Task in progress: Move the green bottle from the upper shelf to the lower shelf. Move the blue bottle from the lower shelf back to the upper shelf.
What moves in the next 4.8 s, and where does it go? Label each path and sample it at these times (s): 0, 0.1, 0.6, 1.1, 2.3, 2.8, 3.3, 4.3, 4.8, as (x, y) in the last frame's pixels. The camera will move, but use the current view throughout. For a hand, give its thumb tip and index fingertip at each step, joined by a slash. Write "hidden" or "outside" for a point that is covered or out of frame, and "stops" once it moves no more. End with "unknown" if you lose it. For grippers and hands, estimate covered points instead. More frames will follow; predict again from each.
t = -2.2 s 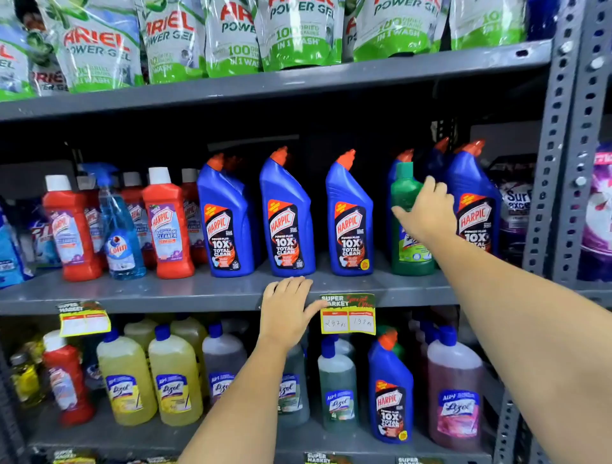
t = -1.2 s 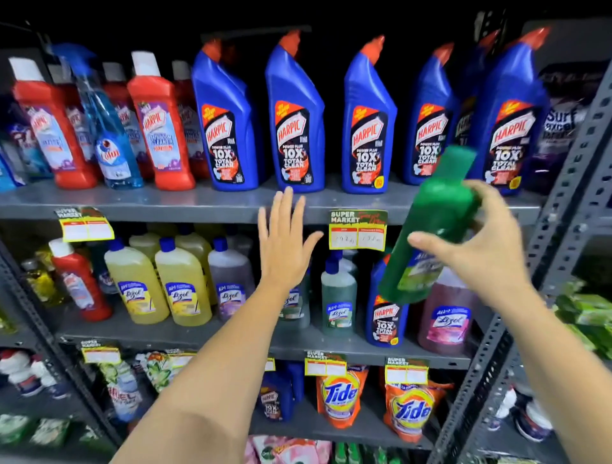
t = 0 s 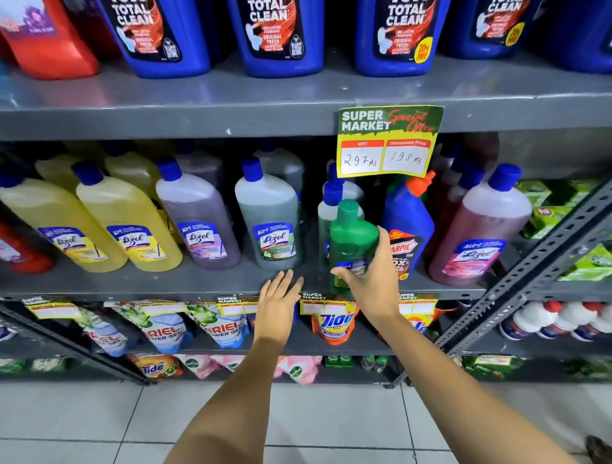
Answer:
blue Harpic toilet cleaner bottle: (406, 228) (406, 228) (406, 228) (405, 231) outside outside outside outside (513, 27)
left hand: (292, 303)/(298, 283) (292, 302)/(297, 283) (293, 299)/(297, 280) (290, 301)/(297, 279) (359, 82)/(332, 93) (358, 78)/(336, 84) (357, 77)/(335, 84) (355, 78)/(334, 91) (314, 235)/(310, 203)
right hand: (332, 268)/(370, 227) (331, 267)/(371, 226) (386, 259)/(411, 245) (391, 248)/(422, 220) outside (496, 25)/outside (466, 40)/outside (465, 45)/outside (480, 202)/(507, 177)

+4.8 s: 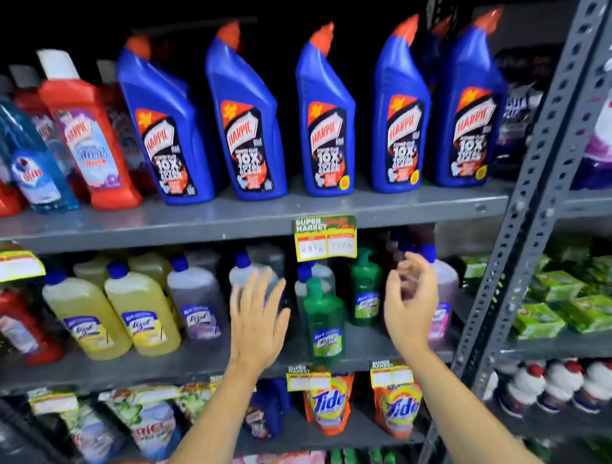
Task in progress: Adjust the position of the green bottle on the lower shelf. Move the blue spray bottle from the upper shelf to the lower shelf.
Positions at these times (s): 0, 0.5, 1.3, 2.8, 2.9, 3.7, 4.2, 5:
green Lizol bottle: (324, 322) (323, 319) (350, 310) (370, 303) (369, 303) (358, 303) hidden hidden
left hand: (285, 304)/(282, 280) (276, 402)/(278, 369) (279, 375)/(281, 360) (278, 374)/(280, 361) (278, 375)/(280, 360) (138, 284)/(133, 262) outside outside
right hand: (396, 271)/(406, 253) (313, 350)/(350, 313) (329, 335)/(364, 314) (348, 338)/(376, 320) (348, 339)/(377, 321) (181, 236)/(183, 212) outside/(13, 195) outside/(9, 146)

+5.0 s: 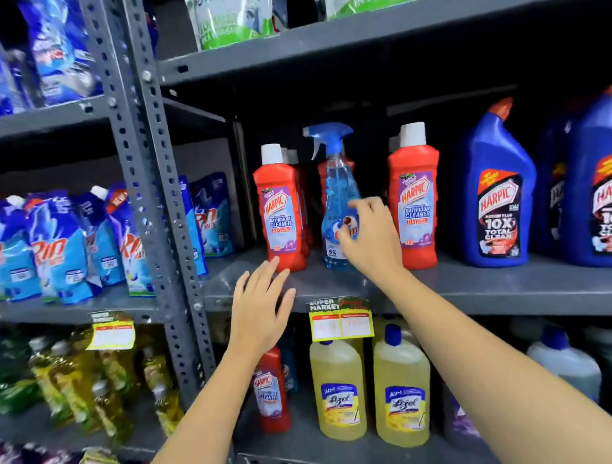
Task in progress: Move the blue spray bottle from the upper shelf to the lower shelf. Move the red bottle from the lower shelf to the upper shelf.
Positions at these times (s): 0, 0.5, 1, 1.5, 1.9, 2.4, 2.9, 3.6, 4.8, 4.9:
blue Colin spray bottle: (338, 199) (339, 201) (331, 193) (305, 298) (362, 406) (367, 401) (371, 399) (360, 402) stops
red Harpic bathroom cleaner bottle: (270, 387) (270, 387) (270, 387) (270, 387) (270, 387) (270, 387) (270, 387) (270, 377) (332, 193) (338, 183)
left hand: (290, 288)/(285, 271) (292, 297)/(283, 286) (293, 297)/(283, 287) (286, 423)/(287, 397) (314, 453)/(311, 418) (314, 453)/(311, 427) (314, 454)/(309, 427) outside/(261, 463) (285, 291)/(283, 274) (287, 291)/(282, 283)
right hand: (344, 226)/(350, 207) (314, 205)/(358, 189) (309, 204)/(344, 185) (271, 342)/(308, 297) (338, 422)/(371, 398) (346, 415)/(385, 392) (356, 449)/(384, 415) (257, 394)/(278, 360) (318, 203)/(334, 186) (326, 192)/(339, 175)

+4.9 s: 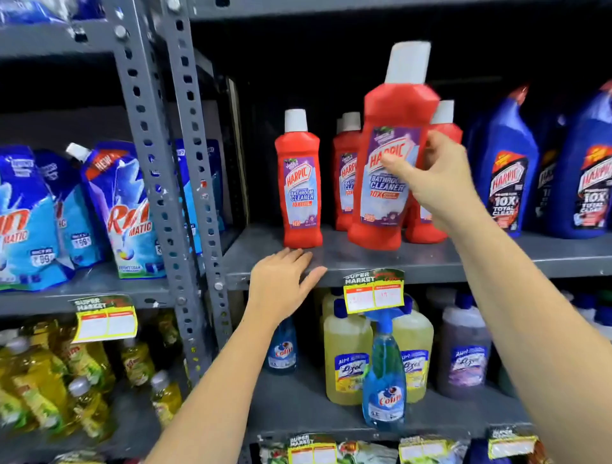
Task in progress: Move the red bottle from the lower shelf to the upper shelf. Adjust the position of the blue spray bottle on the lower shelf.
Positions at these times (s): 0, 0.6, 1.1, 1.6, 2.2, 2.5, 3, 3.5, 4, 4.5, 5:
blue Colin spray bottle: (384, 368) (384, 368) (384, 368) (384, 368) (384, 368) (384, 368) (384, 368) (377, 367) (328, 363) (298, 360) (289, 356)
red Harpic bathroom cleaner bottle: (392, 155) (365, 184) (360, 180) (359, 179) (360, 179) (358, 203) stops
left hand: (320, 266)/(306, 259) (319, 265)/(305, 256) (319, 263)/(303, 254) (319, 263)/(304, 254) (320, 264)/(305, 257) (315, 269)/(306, 250) (283, 438)/(278, 428) (287, 458)/(279, 427) (294, 461)/(280, 425) stops
right hand: (383, 163)/(394, 146) (361, 212)/(378, 191) (360, 241)/(363, 223) (358, 243)/(364, 224) (361, 243)/(364, 225) (382, 229)/(393, 212) (392, 384)/(403, 358) (378, 402)/(385, 374) (327, 403)/(341, 372) (298, 394)/(314, 370) (288, 380)/(300, 351)

